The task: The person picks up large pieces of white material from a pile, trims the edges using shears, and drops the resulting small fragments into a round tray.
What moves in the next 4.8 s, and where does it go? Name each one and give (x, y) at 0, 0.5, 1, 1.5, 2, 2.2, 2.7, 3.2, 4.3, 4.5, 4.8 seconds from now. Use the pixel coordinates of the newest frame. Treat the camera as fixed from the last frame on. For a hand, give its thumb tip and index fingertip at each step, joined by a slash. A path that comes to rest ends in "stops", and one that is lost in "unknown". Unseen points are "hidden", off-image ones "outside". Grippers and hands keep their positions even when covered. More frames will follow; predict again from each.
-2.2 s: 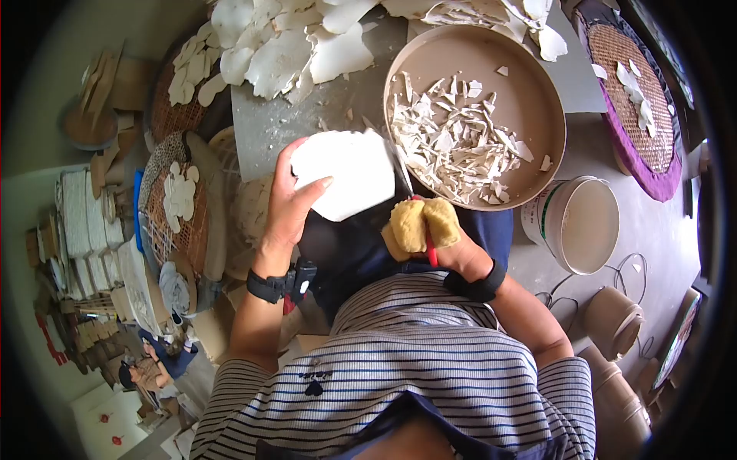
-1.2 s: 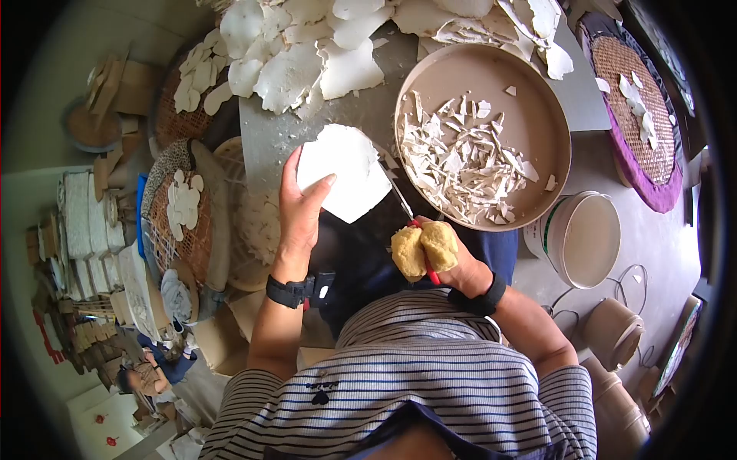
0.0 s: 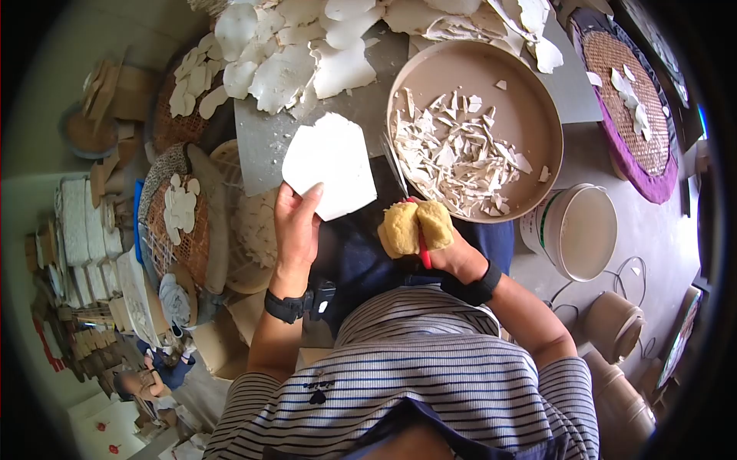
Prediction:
red shears with yellow padded handles: (410, 202) (410, 205) (407, 209) (411, 208) (407, 208) (405, 216) (405, 218) (394, 218) (387, 220) (398, 207) (385, 225)
white polygonal slice: (329, 166) (351, 184) (346, 189) (345, 189) (340, 191) (326, 181) (315, 177) (302, 177) (316, 186) (329, 204) (323, 225)
left hand: (320, 187)/(313, 167) (346, 206)/(321, 175) (344, 208)/(312, 173) (336, 206)/(310, 162) (326, 204)/(306, 164) (311, 194)/(293, 167) (293, 192)/(290, 171) (288, 193)/(293, 197) (299, 189)/(286, 171) (309, 197)/(308, 179) (313, 204)/(323, 190)
right hand: (396, 241)/(389, 218) (395, 239)/(388, 213) (396, 240)/(391, 213) (398, 249)/(392, 215) (402, 246)/(398, 212) (404, 257)/(394, 216) (404, 255)/(399, 229) (391, 271)/(380, 218) (383, 247)/(378, 230) (390, 239)/(380, 224) (388, 265)/(378, 235)

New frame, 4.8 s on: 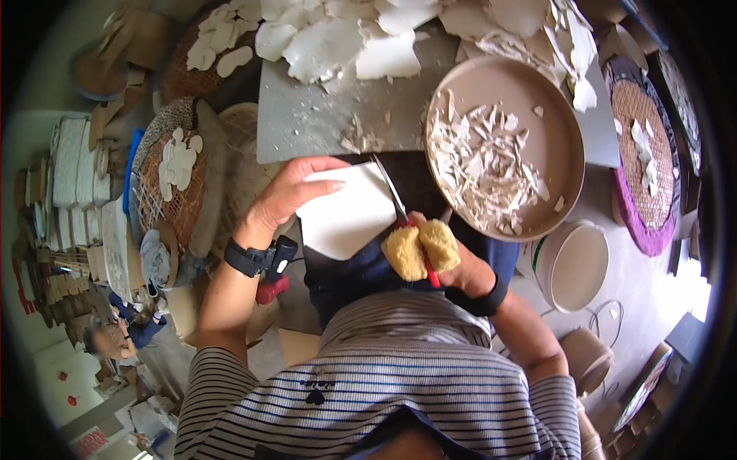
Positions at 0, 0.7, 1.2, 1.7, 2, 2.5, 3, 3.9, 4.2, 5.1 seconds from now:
red shears with yellow padded handles: (407, 222) (396, 219) (393, 234) (395, 245) (389, 207) (409, 195) (410, 203) (424, 208) (440, 202) (449, 221)
white polygonal slice: (346, 209) (168, 25) hidden hidden hidden hidden hidden hidden hidden hidden
large broad white slice: (322, 49) (322, 49) (333, 56) (323, 55) (336, 131) (258, 156) (302, 157) (347, 161) (386, 171) (390, 165)
left hand: (341, 186)/(352, 173) (228, 52)/(228, 47) (307, 63)/(285, 54) (295, 65)/(291, 63) (305, 143)/(300, 119) (239, 188)/(232, 163) (268, 190)/(269, 168) (322, 197)/(318, 178) (356, 203)/(345, 179) (367, 178)/(346, 135)
right hand: (403, 263)/(398, 231) (395, 262)/(390, 230) (394, 268)/(389, 246) (396, 281)/(394, 259) (372, 224)/(372, 210) (413, 221)/(403, 192) (398, 247)/(397, 207) (407, 240)/(402, 211) (422, 232)/(419, 202) (437, 249)/(435, 220)

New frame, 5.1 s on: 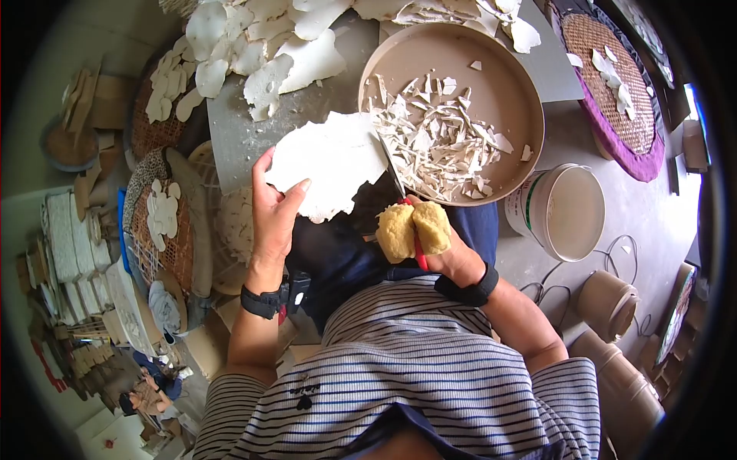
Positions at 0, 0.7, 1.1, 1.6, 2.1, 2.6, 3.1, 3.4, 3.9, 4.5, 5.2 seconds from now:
large broad white slice: (327, 164) (326, 169) (325, 162) (321, 143) (335, 141) (319, 133) (330, 164) (318, 143) (343, 172) (339, 176) (335, 161)
left hand: (306, 183)/(279, 149) (304, 184)/(281, 139) (292, 180)/(269, 151) (327, 166)/(306, 143) (334, 161)/(315, 136) (319, 158)/(317, 136) (325, 178)/(322, 163) (312, 166)/(297, 143) (331, 194)/(315, 166) (327, 204)/(303, 167) (313, 183)/(281, 157)
right hand: (399, 233)/(391, 205) (391, 246)/(380, 226) (410, 210)/(393, 208) (394, 218)/(389, 208) (401, 217)/(399, 213) (421, 205)/(405, 213) (398, 255)/(393, 221) (389, 244)/(384, 214) (387, 232)/(385, 205) (386, 233)/(380, 211) (405, 231)/(391, 206)

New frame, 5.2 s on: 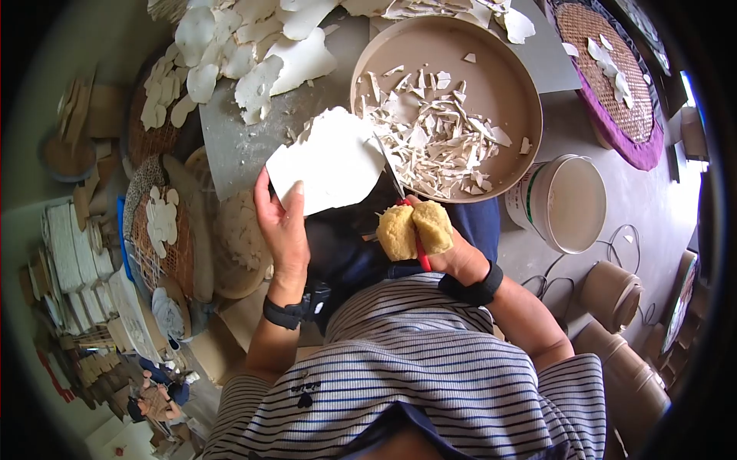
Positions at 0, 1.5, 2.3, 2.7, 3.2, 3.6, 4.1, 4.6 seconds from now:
red shears with yellow padded handles: (405, 202) (389, 203) (375, 211) (391, 208) (387, 214) (401, 213) (383, 207) (373, 219)
large broad white slice: (328, 162) (313, 168) (292, 174) (315, 166) (289, 143) (296, 155) (122, 85) hidden
narrow white slice with brown edge: (257, 87) (257, 87) (257, 87) (257, 87) (257, 87) (257, 87) (257, 87) (233, 82)
left hand: (306, 186)/(274, 161) (292, 169)/(271, 130) (278, 173)/(251, 145) (301, 160)/(283, 123) (287, 167)/(295, 168) (282, 171)/(278, 152) (171, 122)/(173, 114) (234, 111)/(228, 101)
right hand: (403, 231)/(388, 205) (384, 225)/(376, 219) (372, 246)/(361, 216) (390, 234)/(376, 208) (386, 237)/(372, 217) (401, 253)/(388, 213) (386, 247)/(376, 219) (378, 255)/(373, 237)

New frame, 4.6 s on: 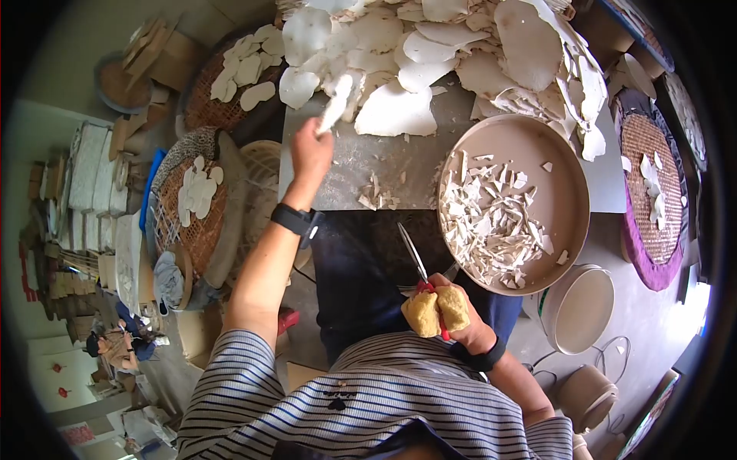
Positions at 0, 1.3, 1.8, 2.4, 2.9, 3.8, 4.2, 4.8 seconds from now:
red shears with yellow padded handles: (426, 286) (423, 275) (429, 273) (416, 278) (414, 282) (426, 252) (418, 261) (417, 271)
narrow white slice with brown edge: (335, 105) (387, 204) (395, 209) (374, 219) (372, 219) (387, 227) (375, 211) (373, 218)
left hand: (328, 134)/(324, 121) (390, 220)/(370, 184) (394, 223)/(372, 187) (373, 223)/(380, 217) (375, 221)/(375, 217) (374, 238)/(363, 203) (360, 215)/(357, 191) (361, 222)/(361, 196)
right hand: (420, 318)/(421, 301) (415, 303)/(410, 270) (433, 282)/(417, 277) (402, 308)/(395, 289) (403, 318)/(400, 277) (410, 284)/(409, 257) (404, 293)/(404, 272) (404, 305)/(402, 277)

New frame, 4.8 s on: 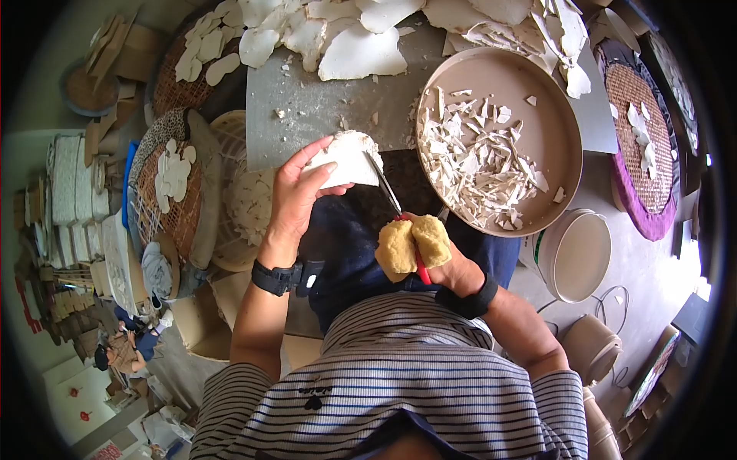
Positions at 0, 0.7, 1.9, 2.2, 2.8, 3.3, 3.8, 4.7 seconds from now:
red shears with yellow padded handles: (402, 216) (407, 219) (403, 223) (402, 227) (405, 218) (410, 217) (418, 217) (408, 231)
narrow white slice with brown edge: (346, 160) (357, 173) (353, 174) (359, 175) (370, 181) (378, 187) (364, 191) hidden
left hand: (333, 166)/(331, 141) (346, 178)/(345, 150) (346, 172)/(330, 142) (352, 174)/(339, 142) (366, 180)/(355, 145) (372, 185)/(366, 149) (360, 187)/(365, 166) (310, 60)/(302, 61)
right hand: (392, 255)/(387, 225) (396, 261)/(389, 228) (393, 260)/(387, 224) (396, 260)/(390, 236) (394, 243)/(390, 229) (404, 248)/(395, 219) (404, 263)/(400, 224) (404, 260)/(402, 240)

